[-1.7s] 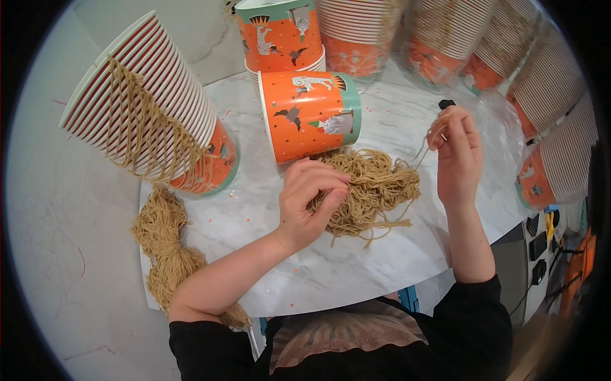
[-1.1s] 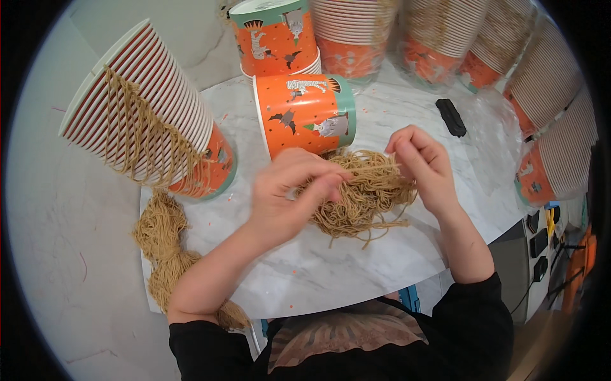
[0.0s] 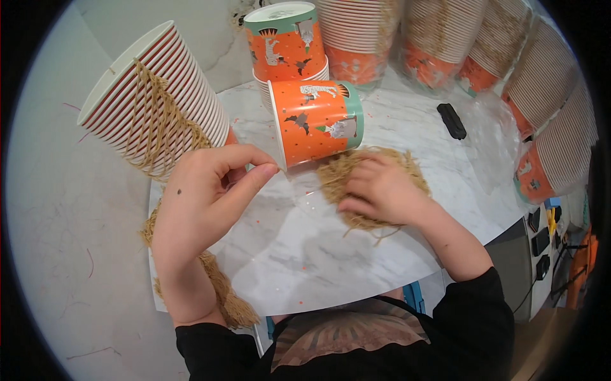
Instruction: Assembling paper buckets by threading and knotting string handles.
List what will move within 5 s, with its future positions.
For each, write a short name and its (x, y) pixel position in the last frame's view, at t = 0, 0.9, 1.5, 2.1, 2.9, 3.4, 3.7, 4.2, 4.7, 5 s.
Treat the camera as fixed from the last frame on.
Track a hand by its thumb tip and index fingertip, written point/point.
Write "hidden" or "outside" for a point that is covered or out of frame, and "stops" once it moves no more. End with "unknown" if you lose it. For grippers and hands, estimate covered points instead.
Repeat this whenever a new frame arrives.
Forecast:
orange printed paper bucket: (315, 122) (315, 122) (315, 122) (315, 122) (315, 122) (325, 124) (333, 145) (329, 145) stops
loose pile of tan strings: (372, 181) (428, 166) stops
single tan handle string: (287, 181) (339, 178) (339, 199) (342, 206) (356, 203) (369, 182) (367, 178) (359, 186) (356, 193) (355, 195)
left hand: (266, 171)/(260, 172) (307, 187)/(303, 197) (329, 198)/(324, 205) (333, 211)/(325, 210) (300, 145)/(295, 131) (324, 161)/(308, 131) (349, 202)/(333, 170) (347, 212)/(335, 180) (347, 212)/(339, 184) (341, 201)/(345, 187)
right hand: (345, 208)/(354, 193) (370, 174)/(370, 176) (349, 201)/(345, 171) (350, 211)/(350, 203) (355, 209)/(355, 201) (365, 186)/(366, 180) (368, 183)/(371, 176) (362, 190)/(365, 181) (360, 194)/(364, 187) (361, 196)/(363, 187)

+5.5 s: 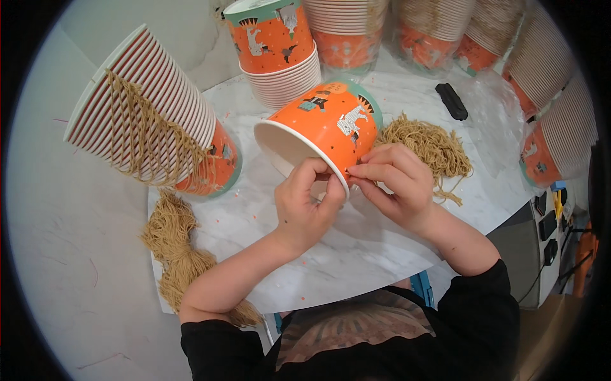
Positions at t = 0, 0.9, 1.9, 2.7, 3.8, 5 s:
orange printed paper bucket: (319, 131) (317, 236) (362, 238) (360, 237) (354, 220) (353, 220)
single tan handle string: (349, 175) (292, 161) (312, 165) (295, 160) (290, 159) (300, 152)
left hand: (336, 174)/(332, 171) (279, 167)/(269, 159) (304, 156)/(301, 145) (283, 139)/(288, 154) (288, 168)/(281, 166) (297, 155)/(303, 145)
right hand: (358, 182)/(357, 169) (314, 160)/(307, 150) (321, 170)/(320, 166) (313, 186)/(312, 180) (305, 144)/(309, 147) (308, 145)/(307, 133)

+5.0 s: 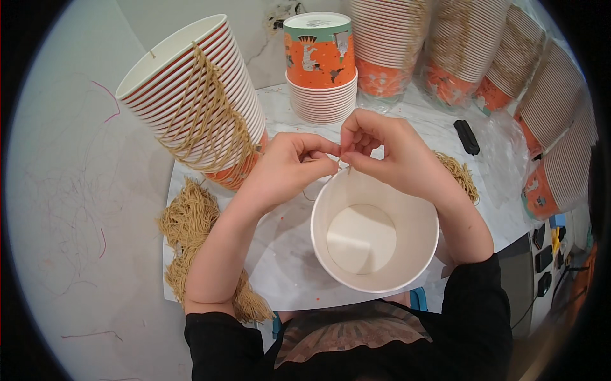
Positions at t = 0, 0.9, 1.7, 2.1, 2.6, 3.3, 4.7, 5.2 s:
orange printed paper bucket: (374, 229) (371, 226) (369, 224) (366, 223) (372, 231) (373, 227) (371, 220) (374, 216)
single tan handle string: (340, 162) (340, 166) (337, 165) (338, 162) (345, 171) (352, 168) (358, 151) (351, 147)
left hand: (337, 164)/(340, 157) (330, 164)/(340, 155) (334, 155)/(336, 156) (335, 148)/(335, 152) (339, 156)/(339, 159) (347, 157)/(352, 156) (351, 143)/(351, 142) (348, 141)/(345, 140)
right hand: (349, 157)/(350, 146) (351, 158)/(352, 149) (344, 168)/(352, 160) (348, 159)/(349, 149) (353, 165)/(351, 159) (355, 161)/(355, 155) (359, 139)/(363, 142) (356, 143)/(356, 141)

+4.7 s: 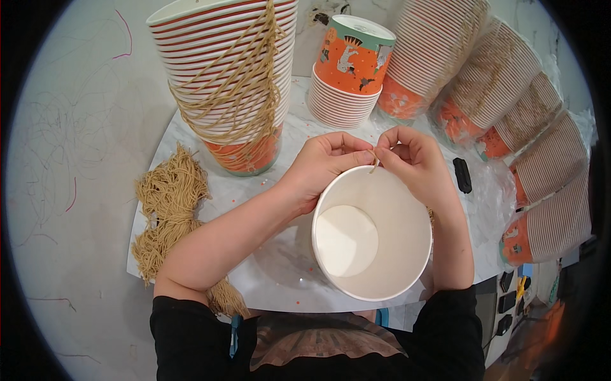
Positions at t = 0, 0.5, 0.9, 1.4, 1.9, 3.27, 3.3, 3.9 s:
orange printed paper bucket: (371, 232) (375, 229) (376, 230) (374, 231) (371, 233) (361, 248) (361, 248) (369, 234)
single tan handle string: (374, 163) (369, 157) (371, 159) (372, 164) (367, 165) (368, 174) (367, 174) (362, 161)
left hand: (371, 153)/(368, 152) (367, 150)/(363, 148) (365, 155)/(357, 150) (366, 156)/(368, 157) (364, 150)/(366, 158) (359, 163)/(355, 161) (359, 163)/(354, 161) (356, 145)/(351, 145)
right hand: (379, 151)/(381, 155) (376, 154)/(374, 153) (377, 153)/(375, 157) (376, 153)/(374, 157) (369, 164)/(377, 163) (378, 180)/(381, 184) (377, 180)/(381, 184) (364, 145)/(361, 156)

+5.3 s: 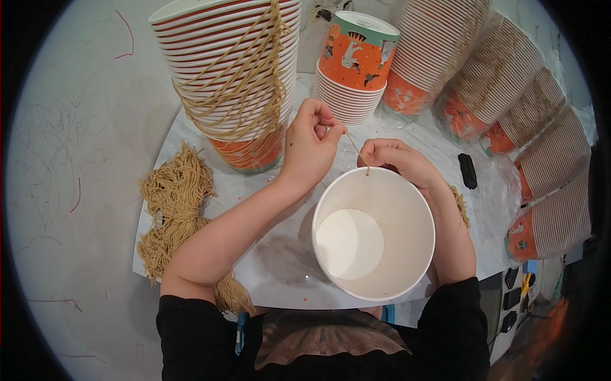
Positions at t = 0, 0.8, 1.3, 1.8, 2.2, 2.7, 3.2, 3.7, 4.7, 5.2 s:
orange printed paper bucket: (373, 233) (368, 242) (375, 245) (364, 244) (353, 246) (342, 213) (351, 205) stops
single tan handle string: (355, 149) (354, 173) (372, 180) (391, 138) (411, 144) (412, 129) (400, 138) (399, 174) (391, 180) (429, 161)
left hand: (341, 129)/(329, 119) (354, 142)/(344, 133) (365, 188)/(364, 171) (356, 182)/(358, 169) (350, 180)/(351, 170) (321, 146)/(324, 143) (366, 156)/(371, 139) (385, 178)/(386, 171) (390, 180)/(374, 161) (335, 271)/(359, 229)
right hand: (368, 161)/(367, 165) (360, 146)/(349, 160) (366, 139)/(344, 162) (446, 100)/(423, 89) (497, 107)/(484, 90) (513, 114)/(509, 102) (429, 163)/(419, 151) (412, 186)/(409, 178) (398, 183)/(391, 185) (417, 169)/(419, 168)

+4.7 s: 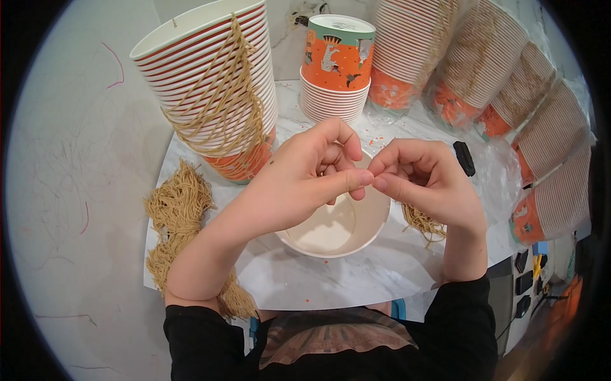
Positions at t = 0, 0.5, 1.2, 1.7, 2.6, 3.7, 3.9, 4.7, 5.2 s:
orange printed paper bucket: (333, 208) (333, 208) (347, 185) (347, 186) (339, 195) (335, 242) (341, 247) (371, 253) (365, 245)
single tan handle string: (372, 178) (410, 154) (363, 163) (362, 163) (359, 155) (358, 171) (357, 172) (354, 182) (347, 174)
left hand: (370, 178)/(354, 161) (329, 271)/(349, 228) (352, 184)/(353, 161) (357, 184)/(356, 159) (346, 159)/(351, 159) (338, 179)/(334, 171) (339, 182)/(333, 175) (345, 179)/(335, 180) (340, 177)/(342, 158)
right hand: (379, 180)/(373, 182) (400, 164)/(402, 163) (376, 170)/(380, 162) (372, 170)/(378, 163) (370, 167)/(373, 157) (368, 169)/(364, 167) (366, 174)/(361, 172) (360, 189)/(356, 184) (358, 180)/(356, 172)

